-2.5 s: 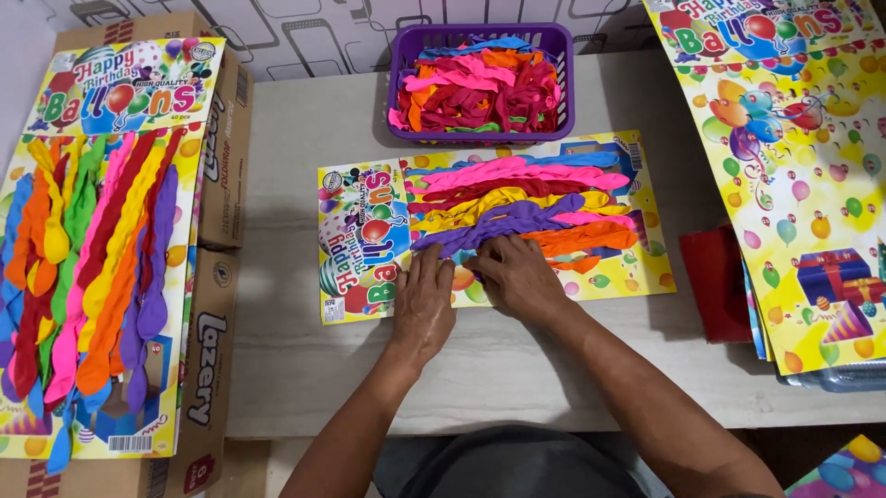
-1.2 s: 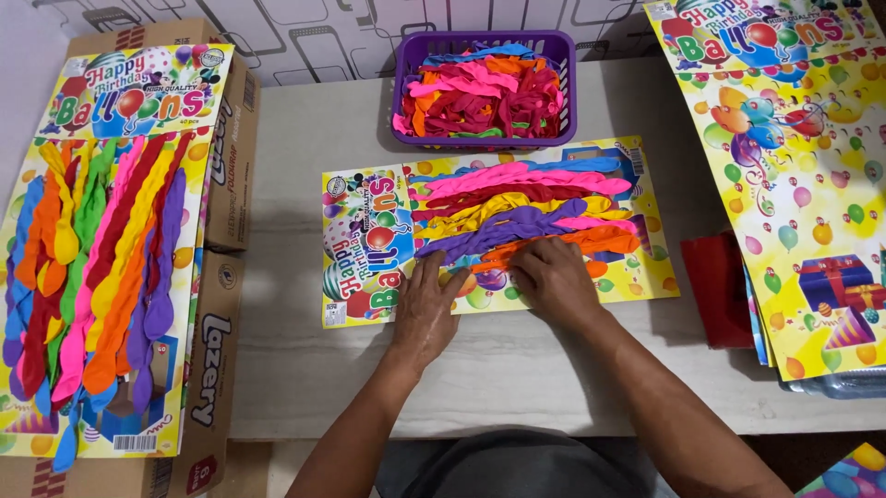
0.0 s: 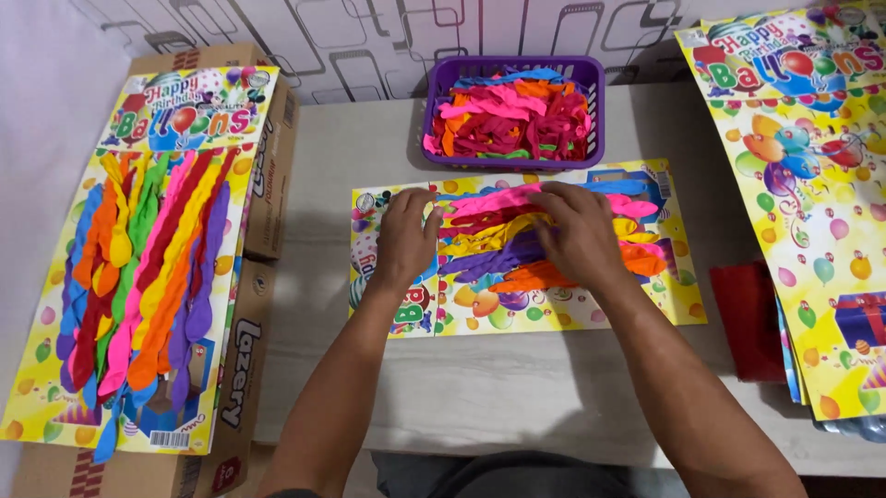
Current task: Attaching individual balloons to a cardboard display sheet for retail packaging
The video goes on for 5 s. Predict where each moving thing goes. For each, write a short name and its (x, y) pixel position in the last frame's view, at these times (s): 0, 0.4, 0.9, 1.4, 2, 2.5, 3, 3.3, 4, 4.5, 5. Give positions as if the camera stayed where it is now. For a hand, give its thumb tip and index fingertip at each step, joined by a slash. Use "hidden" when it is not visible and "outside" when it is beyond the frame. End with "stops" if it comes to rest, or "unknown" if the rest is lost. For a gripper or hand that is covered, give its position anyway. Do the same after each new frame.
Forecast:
orange balloon: hidden (457, 122) (439, 123) (458, 171) (489, 236) (513, 283) (531, 277) (492, 302) hidden hidden hidden
left hand: (440, 208)/(436, 197) (455, 161)/(453, 151) (427, 149)/(427, 135) (451, 194)/(446, 178) (485, 243)/(489, 220) (460, 289)/(466, 279) (464, 321)/(466, 280) (452, 341)/(454, 293) (443, 311)/(455, 284) (446, 306)/(457, 293) (444, 305)/(454, 293)
right hand: (538, 224)/(530, 199) (516, 210)/(505, 180) (514, 210)/(505, 180) (503, 191)/(479, 163) (497, 225)/(491, 227) (564, 273)/(557, 264) (576, 267)/(570, 250) (497, 310)/(499, 296) (473, 288)/(470, 281) (472, 288)/(477, 288) (469, 285)/(470, 285)

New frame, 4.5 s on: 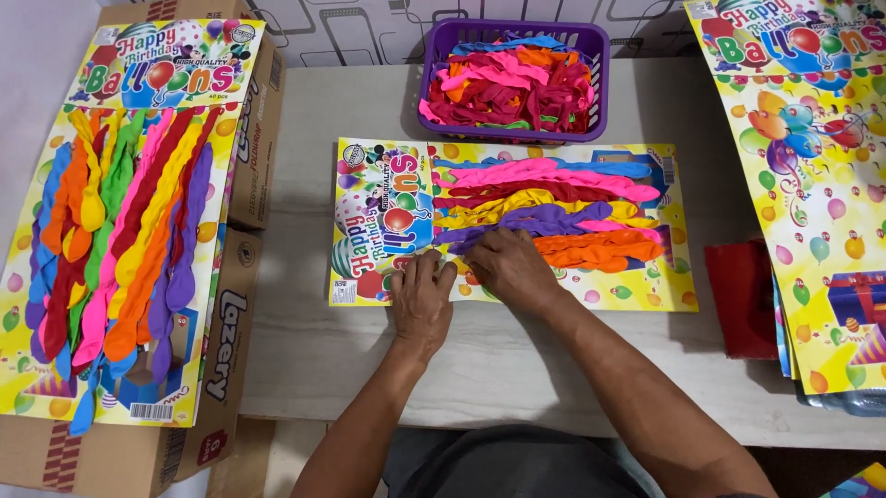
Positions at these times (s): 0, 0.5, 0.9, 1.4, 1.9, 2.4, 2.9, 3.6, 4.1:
left hand: (440, 280)/(453, 267) (439, 279)/(450, 267) (443, 281)/(452, 269) (439, 281)/(451, 263) (442, 297)/(460, 271) (460, 308)/(465, 279) (444, 294)/(447, 272) (474, 265)/(462, 221) (457, 213)/(446, 189)
right hand: (469, 262)/(473, 262) (465, 259)/(466, 259) (464, 262)/(461, 255) (476, 267)/(460, 253) (534, 296)/(534, 273) (546, 260)/(545, 252) (581, 247)/(577, 239) (576, 239)/(576, 203) (566, 205)/(568, 176)

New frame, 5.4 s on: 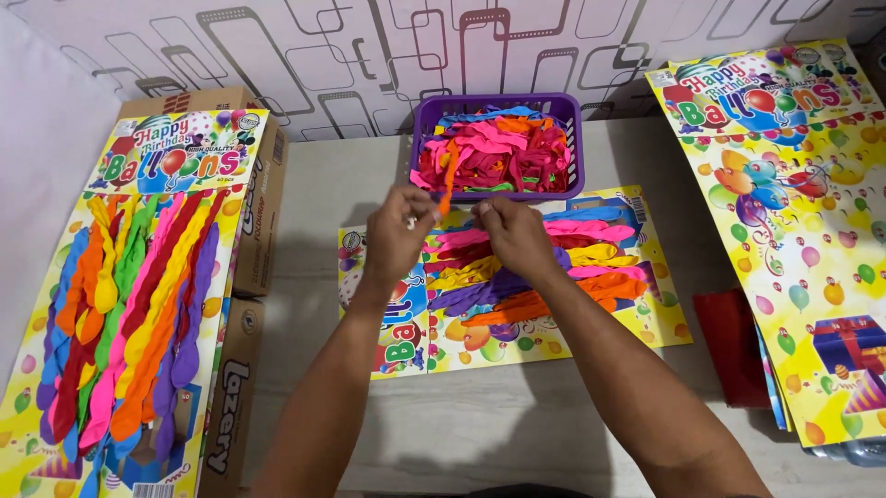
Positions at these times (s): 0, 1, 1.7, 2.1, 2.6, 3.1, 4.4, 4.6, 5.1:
orange balloon: (450, 174) (477, 278) (493, 320) (460, 328) hidden hidden hidden hidden hidden
left hand: (439, 217)/(428, 201) (470, 291)/(469, 271) (454, 337)/(453, 307) (400, 317)/(379, 291) (432, 365)/(436, 334) (427, 339)/(434, 327) stops
right hand: (479, 205)/(472, 221) (503, 278)/(497, 281) (539, 318)/(534, 301) (465, 339)/(462, 321) (456, 332)/(453, 327) (454, 328)/(448, 322) stops

